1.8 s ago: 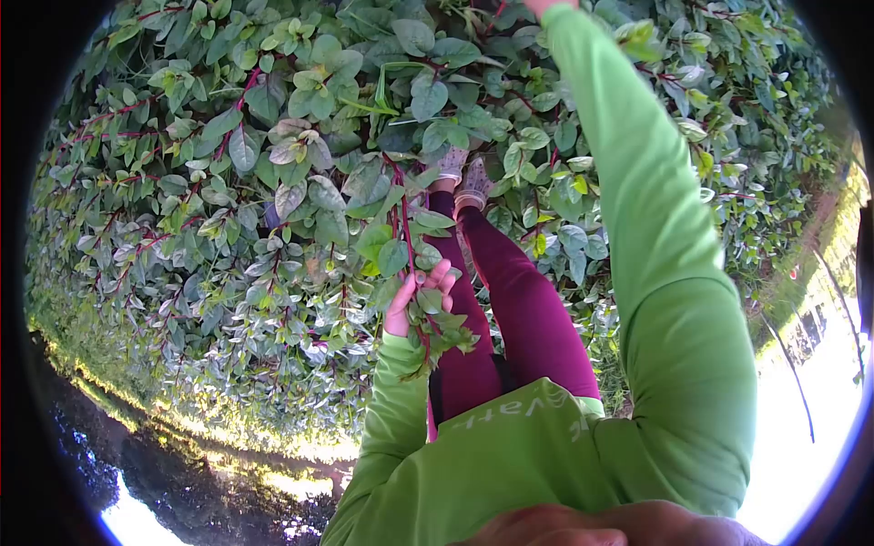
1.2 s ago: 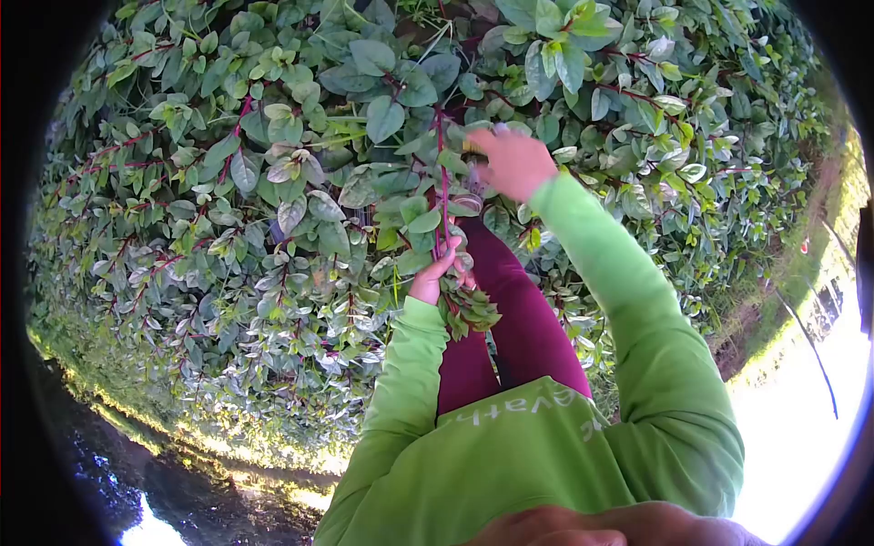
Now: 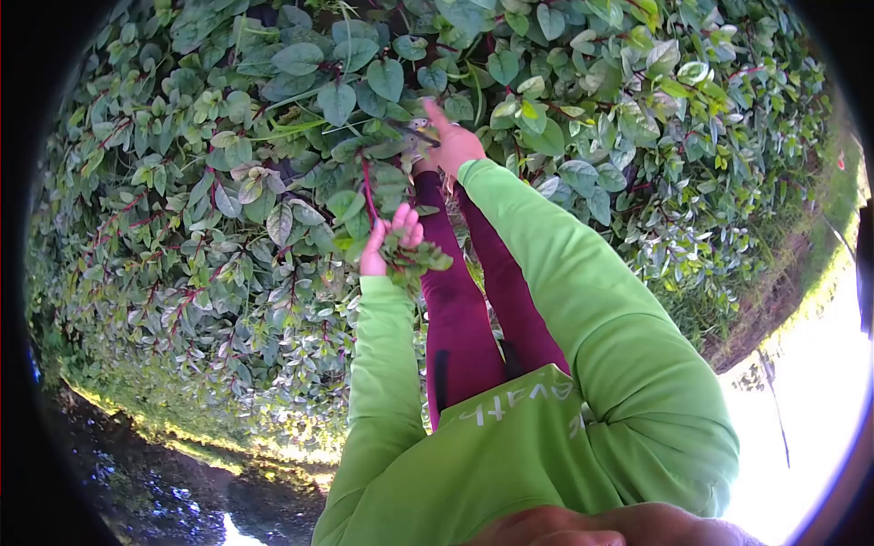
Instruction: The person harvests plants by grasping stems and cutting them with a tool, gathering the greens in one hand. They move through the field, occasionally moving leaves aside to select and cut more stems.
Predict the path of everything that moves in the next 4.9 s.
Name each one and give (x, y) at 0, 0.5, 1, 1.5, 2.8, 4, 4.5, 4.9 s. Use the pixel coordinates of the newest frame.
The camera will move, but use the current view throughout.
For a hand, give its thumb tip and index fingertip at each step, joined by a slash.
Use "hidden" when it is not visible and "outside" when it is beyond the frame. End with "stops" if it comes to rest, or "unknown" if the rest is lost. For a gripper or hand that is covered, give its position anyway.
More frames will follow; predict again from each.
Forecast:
bunch of red-stemmed leafy greens: (378, 218) (398, 193) (416, 194) (399, 185) (464, 186) (381, 126) (471, 88) (488, 90)
yellow-handled knife: (423, 136) (424, 214) (481, 118) (509, 165) (517, 171) (453, 73) (588, 28) outside
left hand: (376, 221)/(386, 224) (409, 191)/(415, 193) (422, 192)/(434, 192) (382, 201)/(412, 197) (461, 194)/(467, 204) (393, 117)/(422, 117) (486, 87)/(500, 94) (513, 92)/(523, 94)
right hand: (429, 152)/(433, 108) (430, 236)/(421, 222) (480, 130)/(489, 121) (504, 178)/(510, 166) (520, 182)/(527, 174) (457, 95)/(463, 83) (570, 39)/(587, 21) outside

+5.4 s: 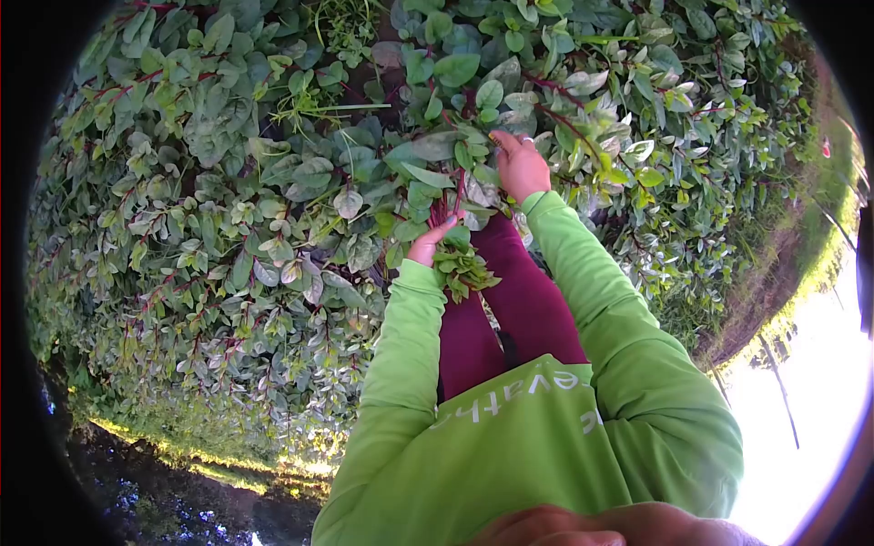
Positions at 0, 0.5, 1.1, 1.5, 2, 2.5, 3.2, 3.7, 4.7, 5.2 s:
bunch of red-stemmed leafy greens: (442, 218) (427, 214) (379, 239) (321, 245) (286, 129) (328, 106) (413, 88) (375, 140) (334, 220) (345, 249)
yellow-handled knife: hidden hidden (498, 182) (395, 116) (373, 118) (403, 102) (457, 61) (495, 38) (395, 280) (404, 130)
left hand: (450, 219)/(464, 214) (433, 220)/(445, 214) (393, 266)/(404, 268) (314, 279)/(323, 269) (279, 133)/(308, 114) (339, 107)/(346, 103) (411, 91)/(427, 92) (378, 155)/(396, 150) (337, 252)/(364, 226) (343, 269)/(365, 251)
right hand: (498, 154)/(493, 137) (487, 179)/(491, 164) (490, 190)/(498, 175) (373, 129)/(381, 121) (353, 127)/(355, 122) (384, 116)/(383, 111) (465, 7)/(468, 6) (495, 51)/(504, 39) (404, 288)/(382, 265) (409, 143)/(412, 124)

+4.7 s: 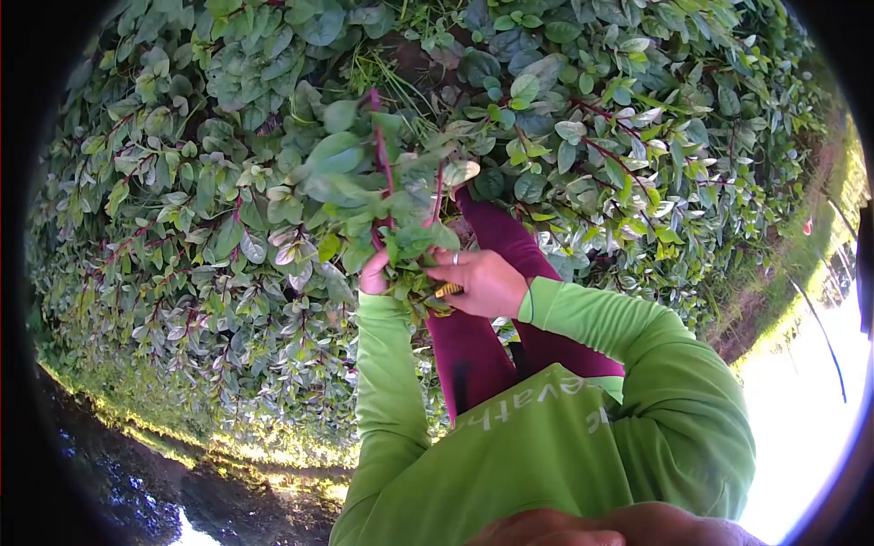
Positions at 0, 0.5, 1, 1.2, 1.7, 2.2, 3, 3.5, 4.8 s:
bunch of red-stemmed leafy greens: (382, 212) (382, 244) (357, 300) (367, 311) (320, 186) (355, 107) (306, 156) (266, 219) (280, 292)
yellow-handled knife: (442, 291) (460, 133) (508, 148) outside outside (380, 9) outside hidden (187, 40)
left hand: (381, 247)/(414, 225) (379, 267)/(400, 251) (353, 343)/(380, 308) (368, 354)/(383, 327) (314, 220)/(330, 184) (354, 106)/(378, 95) (312, 198)/(327, 163) (279, 263)/(276, 222) (305, 339)/(292, 287)
right hand: (449, 299)/(431, 272) (463, 148)/(468, 130) (505, 170)/(514, 147) (274, 13)/outside outside (396, 18)/(399, 5) outside unknown

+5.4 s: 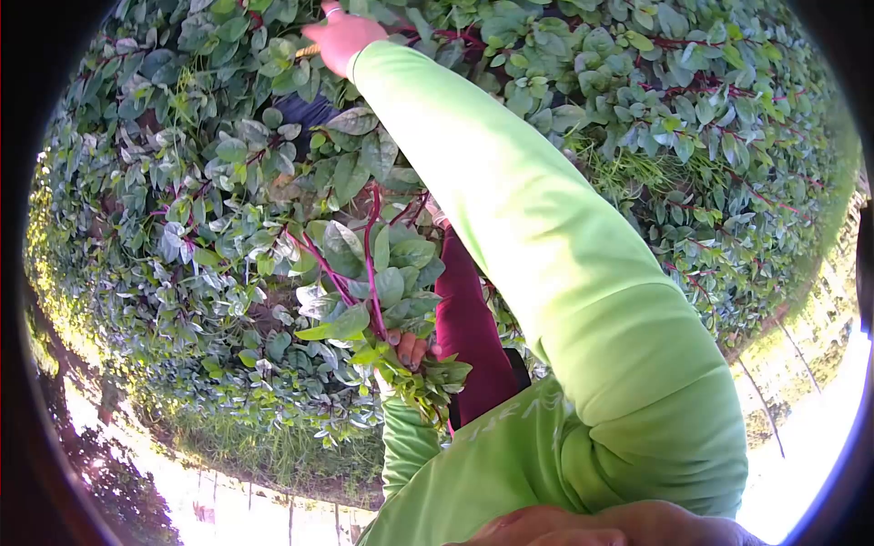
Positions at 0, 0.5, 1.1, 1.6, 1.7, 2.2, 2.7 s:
bunch of red-stemmed leafy greens: (371, 300) (423, 256) (656, 171) (701, 163) (702, 170) (710, 175) (697, 155)
yellow-handled knife: (306, 52) (508, 178) (671, 209) (747, 235) (738, 246) (733, 200) (727, 170)
left hand: (380, 352)/(397, 342) (406, 303)/(422, 289) (653, 218)/(656, 206) (700, 188)/(701, 192) (702, 192)/(701, 197) (715, 205)/(712, 211) (712, 213)/(710, 202)
right hand: (340, 47)/(316, 37) (505, 176)/(505, 159) (810, 104)/(815, 103) (746, 238)/(747, 220) (738, 254)/(738, 234) (693, 148)/(691, 137) (726, 175)/(727, 165)

